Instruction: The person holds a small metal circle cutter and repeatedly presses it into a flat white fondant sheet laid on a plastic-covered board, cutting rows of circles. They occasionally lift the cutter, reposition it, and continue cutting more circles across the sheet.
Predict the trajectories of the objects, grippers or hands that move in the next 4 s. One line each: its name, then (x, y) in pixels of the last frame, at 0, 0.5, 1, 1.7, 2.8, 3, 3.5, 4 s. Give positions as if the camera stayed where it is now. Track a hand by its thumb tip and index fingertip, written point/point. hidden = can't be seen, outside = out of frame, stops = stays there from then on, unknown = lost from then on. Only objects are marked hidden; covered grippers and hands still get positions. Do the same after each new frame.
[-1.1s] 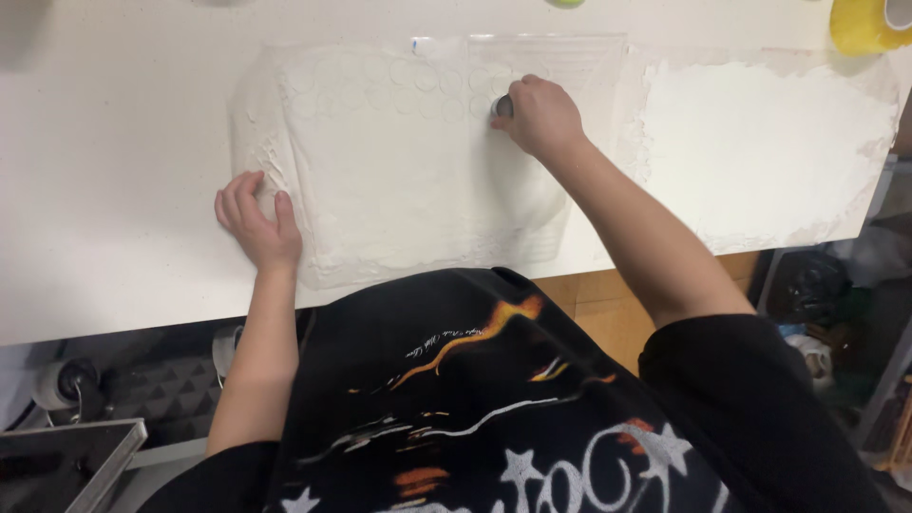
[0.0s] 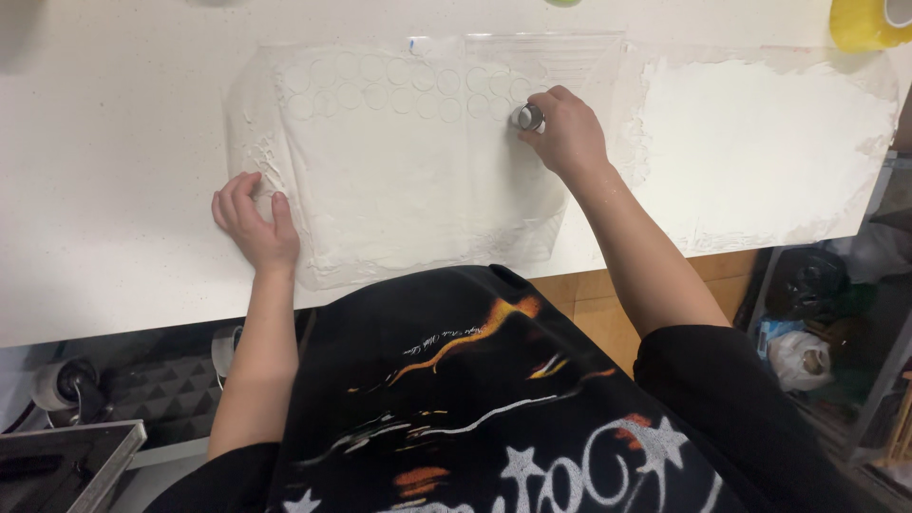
small metal circle cutter: (527, 117) (525, 116) (521, 113) (542, 88) (603, 210) (638, 232) (609, 230) (623, 232)
left hand: (282, 195)/(259, 178) (283, 196)/(260, 179) (281, 191)/(259, 175) (261, 178)/(243, 163) (209, 144)/(207, 135) (267, 137)/(260, 122) (496, 244)/(498, 223) (499, 252)/(504, 231)
right hand: (525, 137)/(532, 105) (522, 136)/(527, 108) (526, 121)/(528, 114) (534, 102)/(558, 87) (614, 207)/(609, 201) (656, 229)/(642, 225) (633, 229)/(609, 219) (646, 232)/(615, 231)

